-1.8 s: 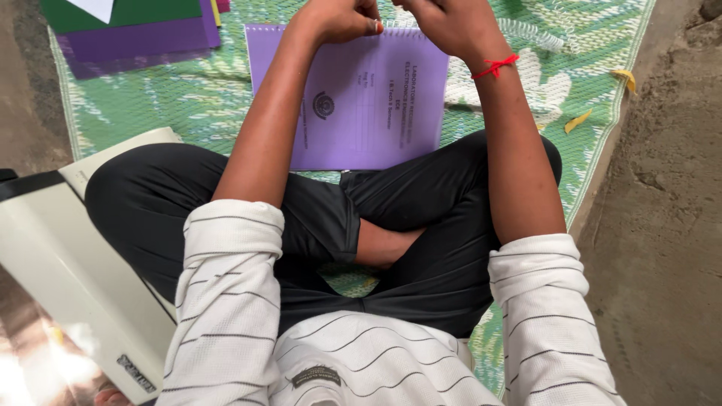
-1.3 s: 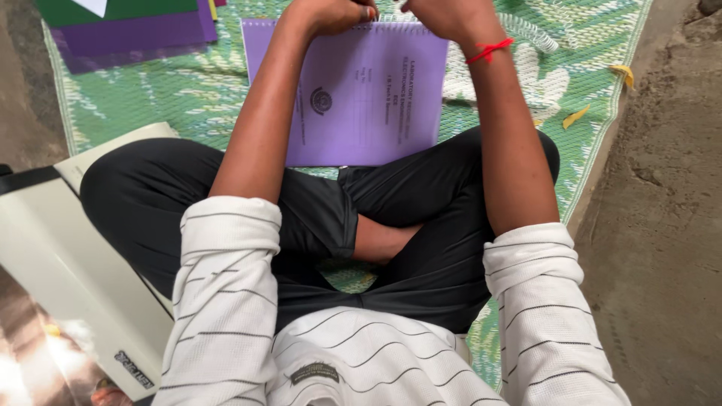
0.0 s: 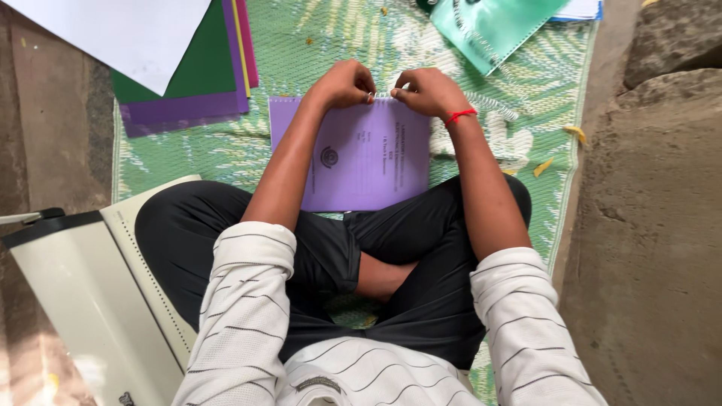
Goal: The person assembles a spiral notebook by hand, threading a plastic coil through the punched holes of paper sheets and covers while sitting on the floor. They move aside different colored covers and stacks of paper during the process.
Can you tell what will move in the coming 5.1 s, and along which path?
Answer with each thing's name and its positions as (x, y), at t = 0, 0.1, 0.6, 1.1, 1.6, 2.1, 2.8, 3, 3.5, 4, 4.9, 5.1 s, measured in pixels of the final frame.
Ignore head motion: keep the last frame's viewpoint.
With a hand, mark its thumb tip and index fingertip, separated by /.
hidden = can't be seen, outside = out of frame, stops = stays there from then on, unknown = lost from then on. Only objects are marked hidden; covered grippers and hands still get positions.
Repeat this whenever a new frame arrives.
left hand: (371, 101)/(372, 93) (370, 102)/(372, 92) (373, 110)/(368, 93) (374, 99)/(369, 90) (370, 108)/(371, 94) (368, 114)/(368, 94) (375, 106)/(368, 97) (375, 105)/(367, 97) (369, 95)/(368, 91) (367, 63)/(357, 59) (368, 99)/(370, 88) (365, 106)/(370, 89)
right hand: (395, 92)/(400, 90) (394, 93)/(400, 93) (392, 105)/(397, 96) (393, 105)/(396, 95) (391, 107)/(392, 94) (391, 90)/(402, 98) (397, 54)/(382, 42) (487, 24)/(409, 39) (384, 81)/(381, 77) (375, 86)/(381, 80) (382, 97)/(386, 92) (382, 103)/(383, 89)

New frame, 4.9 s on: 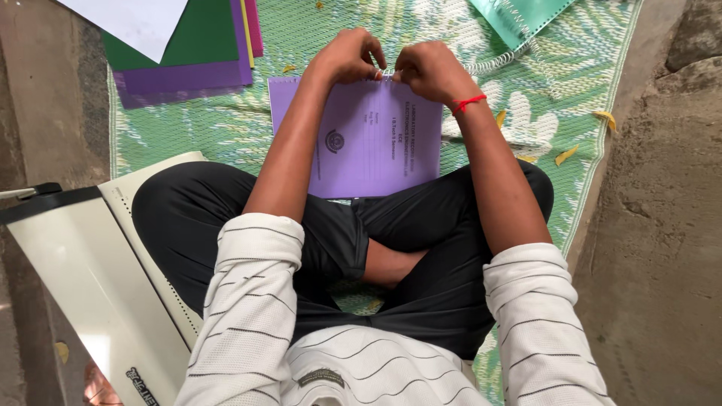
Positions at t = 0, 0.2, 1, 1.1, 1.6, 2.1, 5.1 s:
left hand: (380, 79)/(382, 67) (377, 86)/(383, 68) (381, 73)/(386, 63) (382, 73)/(386, 62) (383, 73)/(380, 64) (381, 70)/(379, 60) outside
right hand: (396, 77)/(400, 72) (396, 85)/(397, 69) (400, 81)/(400, 63) (400, 73)/(400, 65) (400, 68)/(399, 62) (403, 63)/(400, 60) (391, 72)/(390, 69)

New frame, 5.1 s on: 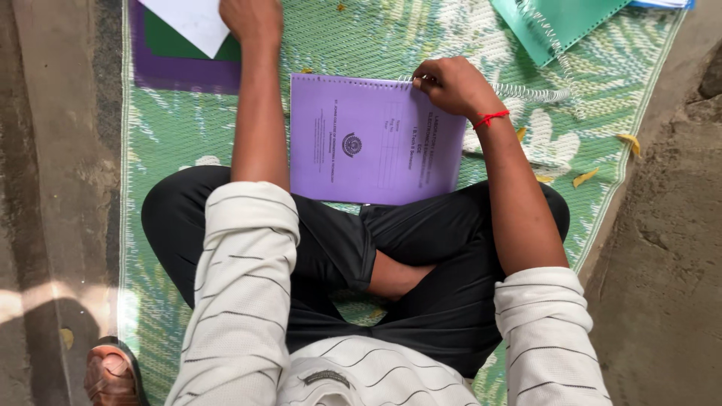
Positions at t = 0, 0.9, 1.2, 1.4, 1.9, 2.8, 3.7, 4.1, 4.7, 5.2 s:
purple-covered notebook: (376, 140) (377, 145) (379, 142) (375, 138) (381, 142) (388, 139) (382, 142) (399, 132) (394, 136) (392, 135)
white plastic spiral coil: (494, 90) (495, 87) (495, 86) (492, 85) (502, 90) (509, 90) (496, 85) (498, 83) (506, 81) (503, 75)
stack of white paper and colored covers: (194, 25) (242, 9) (240, 8) (241, 13) (242, 22) outside outside stops
right hand: (417, 82)/(415, 79) (414, 80)/(416, 76) (416, 79)/(415, 76) (416, 78)/(417, 77) (421, 82)/(421, 79) (433, 82)/(433, 79) (421, 89)/(419, 82) (434, 87)/(440, 74) (434, 90)/(439, 70) (430, 74)/(427, 71)

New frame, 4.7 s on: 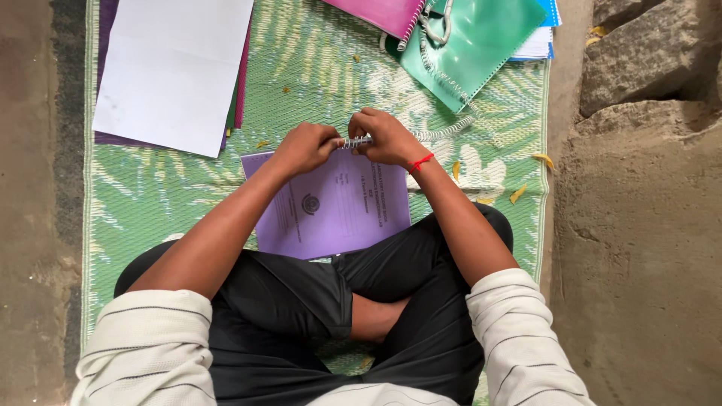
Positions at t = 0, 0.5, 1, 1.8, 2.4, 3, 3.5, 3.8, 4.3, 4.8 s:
white plastic spiral coil: (415, 138) (412, 133) (408, 136) (402, 130) (399, 146) (406, 141) (397, 134) (394, 137) (398, 141) (394, 136)
left hand: (341, 144)/(339, 142) (341, 146)/(339, 135) (338, 151)/(338, 140) (329, 143)/(337, 133) (327, 163)/(317, 152) (327, 158)/(322, 150) (331, 148)/(322, 147) (331, 152)/(325, 148) (333, 154)/(329, 144) (334, 159)/(327, 140)
right hand: (356, 154)/(356, 137) (351, 140)/(348, 138) (352, 150)/(346, 145) (355, 152)/(345, 148) (335, 161)/(337, 151) (349, 157)/(356, 144) (377, 121)/(383, 132) (393, 137)/(393, 131) (389, 138)/(393, 134) (388, 131)/(398, 143)

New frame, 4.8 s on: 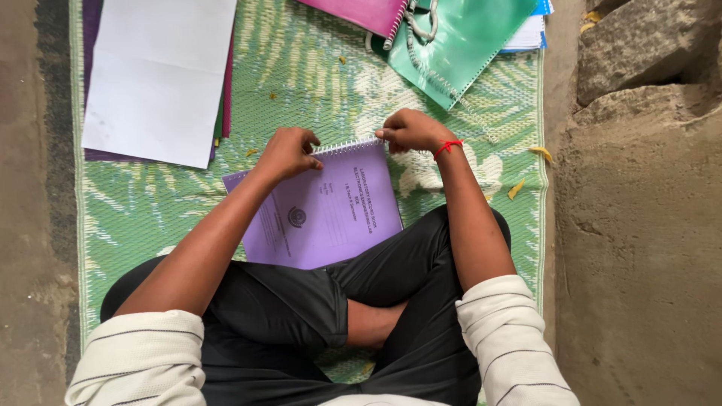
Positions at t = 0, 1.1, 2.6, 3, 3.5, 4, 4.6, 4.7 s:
white plastic spiral coil: (384, 139) (378, 137) (367, 136) (360, 135) (369, 141) (360, 146) (351, 148) (347, 148)
left hand: (324, 164)/(316, 145) (318, 156)/(305, 141) (309, 146)/(311, 143) (305, 152)/(312, 143) (308, 166)/(313, 145) stops
right hand: (377, 134)/(389, 145) (377, 130)/(383, 139) (363, 135)/(364, 133) (350, 139)/(352, 135) (363, 140)/(361, 142) (361, 160)/(356, 144) (350, 150)/(345, 147) (350, 153)/(343, 144)

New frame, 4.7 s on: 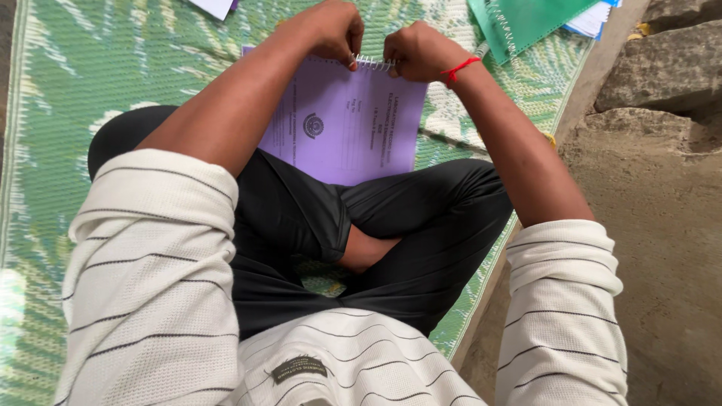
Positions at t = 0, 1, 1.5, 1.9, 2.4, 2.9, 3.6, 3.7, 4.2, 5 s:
white plastic spiral coil: (395, 65) (414, 62) (410, 63) (405, 63) (405, 65) (402, 66) (401, 58) stops
left hand: (352, 70)/(351, 54) (353, 37)/(350, 39) (348, 35)/(334, 50) (332, 65)/(345, 46) (333, 63)/(348, 48) (333, 66)/(349, 50) (330, 61)/(347, 42) (332, 62)/(345, 43) (343, 72)/(345, 47) (360, 56)/(360, 45)
right hand: (394, 73)/(390, 60) (442, 64)/(436, 85) (439, 66)/(433, 83) (440, 74)/(440, 66) (431, 79)/(443, 62) (434, 82)/(451, 69) (438, 65)/(443, 61) (443, 55)/(442, 69) (426, 75)/(435, 56) (429, 67)/(431, 63)

